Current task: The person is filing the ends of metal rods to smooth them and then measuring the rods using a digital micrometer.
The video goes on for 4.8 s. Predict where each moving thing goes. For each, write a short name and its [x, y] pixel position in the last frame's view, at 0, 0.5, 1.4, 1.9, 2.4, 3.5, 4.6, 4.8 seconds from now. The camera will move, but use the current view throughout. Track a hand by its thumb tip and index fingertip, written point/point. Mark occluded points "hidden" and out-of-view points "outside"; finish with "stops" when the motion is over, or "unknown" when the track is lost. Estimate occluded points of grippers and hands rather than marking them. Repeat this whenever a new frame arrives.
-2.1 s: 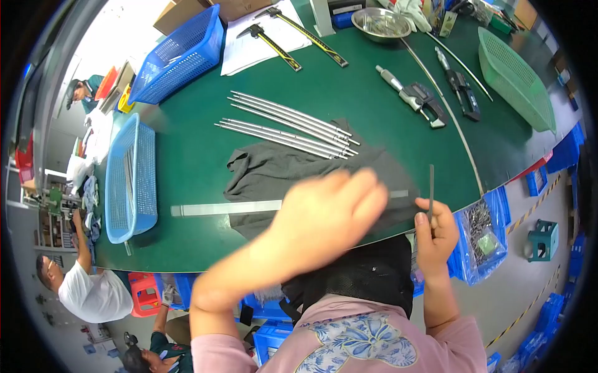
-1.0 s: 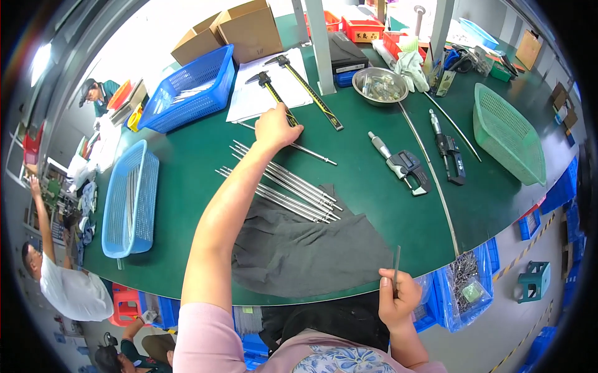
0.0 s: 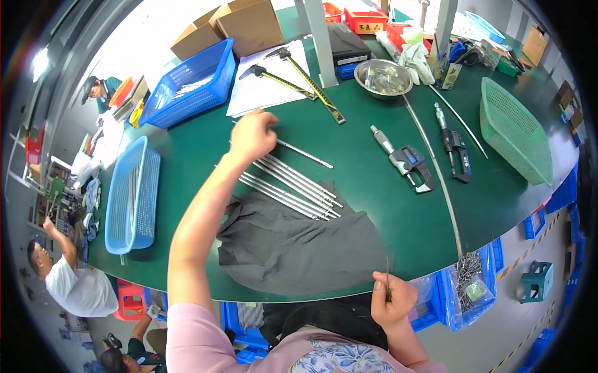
thin flat metal file: [388, 279] [385, 274] [377, 266] [366, 261] [359, 208] [392, 206] [377, 288] [375, 288]
bunch of steel rods: [282, 184] [276, 182] [269, 185] [253, 158] [232, 161] [236, 230] [237, 223] [237, 223]
left hand: [267, 130]/[273, 122] [264, 189]/[274, 160] [253, 190]/[256, 176] [239, 166]/[239, 153] [223, 172]/[218, 158] [241, 239]/[244, 233] [320, 283]/[330, 276] [336, 288]/[343, 278]
right hand: [376, 279]/[375, 276] [378, 277]/[377, 272] [374, 272]/[371, 266] [367, 272]/[365, 266] [351, 228]/[365, 208] [383, 231]/[391, 208] [380, 309]/[382, 287] [374, 312]/[378, 291]

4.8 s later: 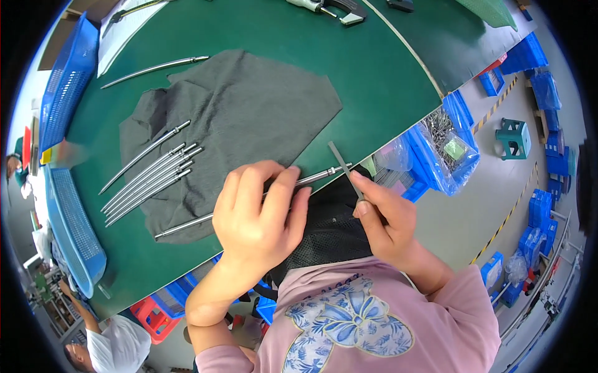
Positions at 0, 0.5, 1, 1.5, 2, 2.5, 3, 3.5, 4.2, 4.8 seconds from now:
thin flat metal file: [347, 171] [342, 177] [333, 164] [335, 162] [339, 163] [342, 172] [345, 183] [335, 161] [339, 173] [333, 163]
left hand: [296, 191]/[296, 174] [316, 175]/[318, 172] [317, 174]/[318, 172] [317, 171]/[318, 173] [317, 171]/[319, 170] [318, 172]/[318, 172] [319, 173]/[317, 175] stops
right hand: [360, 202]/[352, 173] [363, 208]/[350, 183] [356, 210]/[341, 177] [359, 213]/[344, 176] [349, 209]/[340, 175] [352, 208]/[342, 175] [359, 224]/[345, 185] [348, 210]/[334, 173] [350, 218]/[340, 181] [343, 209]/[335, 176]

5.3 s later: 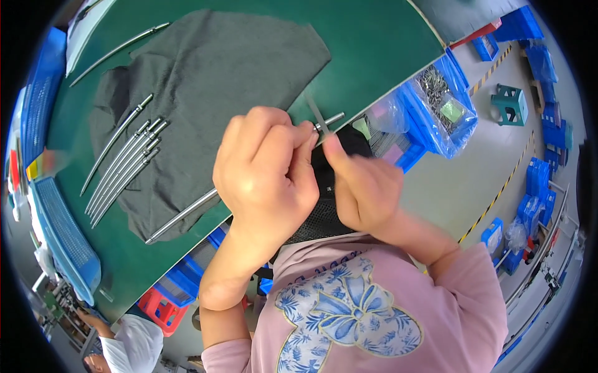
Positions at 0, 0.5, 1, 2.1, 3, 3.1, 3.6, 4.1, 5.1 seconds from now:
thin flat metal file: [323, 125] [372, 128] [350, 84] [340, 82] [338, 141] [337, 139] [329, 139] [323, 124] [338, 145]
right hand: [342, 166]/[330, 133] [359, 160]/[375, 121] [320, 112]/[353, 68] [327, 118]/[334, 108] [352, 179]/[341, 146] [354, 177]/[344, 143] [351, 174]/[337, 146] [345, 179]/[331, 139] [346, 174]/[336, 144]

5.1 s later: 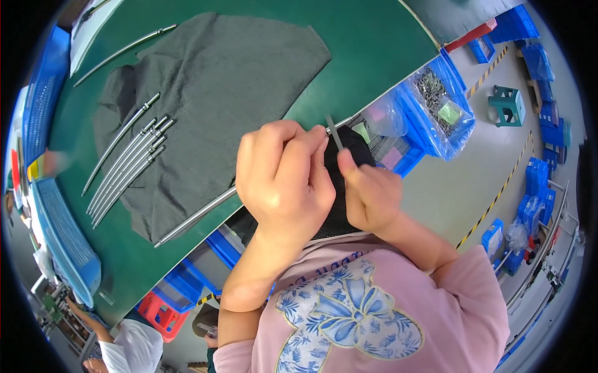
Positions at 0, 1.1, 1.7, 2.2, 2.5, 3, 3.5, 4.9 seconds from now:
thin flat metal file: [339, 145] [332, 135] [322, 116] [321, 114] [324, 121] [363, 166] [366, 87] [306, 163]
single steel rod: [254, 180] [254, 181] [252, 177] [255, 178] [253, 180] [253, 179] [253, 180] [111, 344]
left hand: [312, 137]/[317, 131] [308, 139]/[313, 133] [309, 138]/[314, 131] [311, 139]/[315, 132] [309, 138]/[313, 131] [306, 140]/[308, 135] [302, 143]/[301, 135] unknown
right hand: [348, 174]/[337, 144] [347, 173]/[335, 141] [340, 164]/[328, 131] [349, 174]/[336, 137] [341, 165]/[330, 134] [359, 180]/[363, 157] [323, 121]/[355, 68] [282, 177]/[276, 166]

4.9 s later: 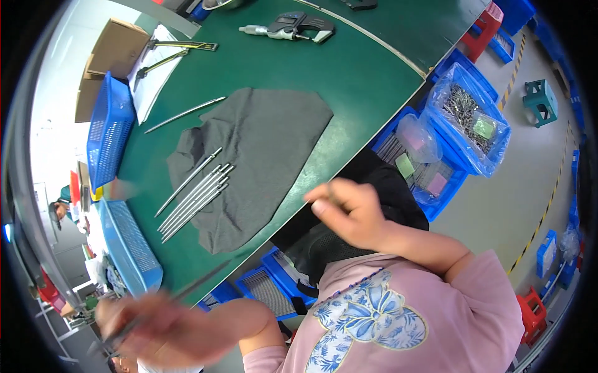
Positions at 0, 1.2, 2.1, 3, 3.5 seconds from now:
thin flat metal file: [332, 194] [353, 132] [351, 176] [336, 166] [341, 166]
single steel rod: [163, 304] [284, 211] stops
left hand: [127, 331]/[118, 310] [302, 212]/[291, 199] [324, 184]/[322, 175] stops
right hand: [314, 205]/[309, 197] [349, 163]/[345, 179] [362, 203]/[351, 171] [360, 204]/[336, 168] [364, 201]/[340, 169]

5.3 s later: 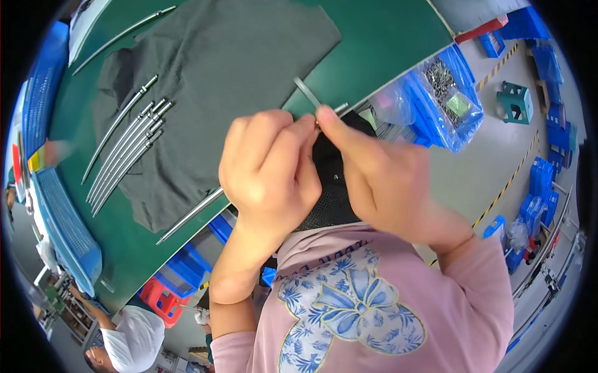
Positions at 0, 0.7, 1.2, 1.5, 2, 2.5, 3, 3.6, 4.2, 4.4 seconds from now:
thin flat metal file: [317, 104] [369, 138] [361, 72] [362, 86] [359, 83] [356, 83] [336, 100] [328, 102] [359, 99] [361, 111]
single steel rod: [250, 170] [248, 167] [250, 167] [249, 166] [247, 167] [247, 169] [248, 169] [244, 169] [248, 183] [246, 188]
left hand: [307, 136]/[309, 125] [299, 130]/[302, 122] [300, 131]/[301, 123] [301, 130]/[301, 122] [307, 129]/[304, 121] [306, 134]/[305, 126] [304, 136]/[304, 130] [303, 138]/[300, 134] [307, 158]/[301, 149] [308, 167]/[301, 157]
right hand: [346, 160]/[322, 109] [356, 153]/[372, 119] [326, 107]/[354, 61] [333, 119]/[345, 100] [334, 113]/[341, 101] [330, 123]/[339, 106] [333, 126]/[332, 113] [329, 131]/[330, 120] [327, 151]/[326, 136] [327, 157]/[326, 145]

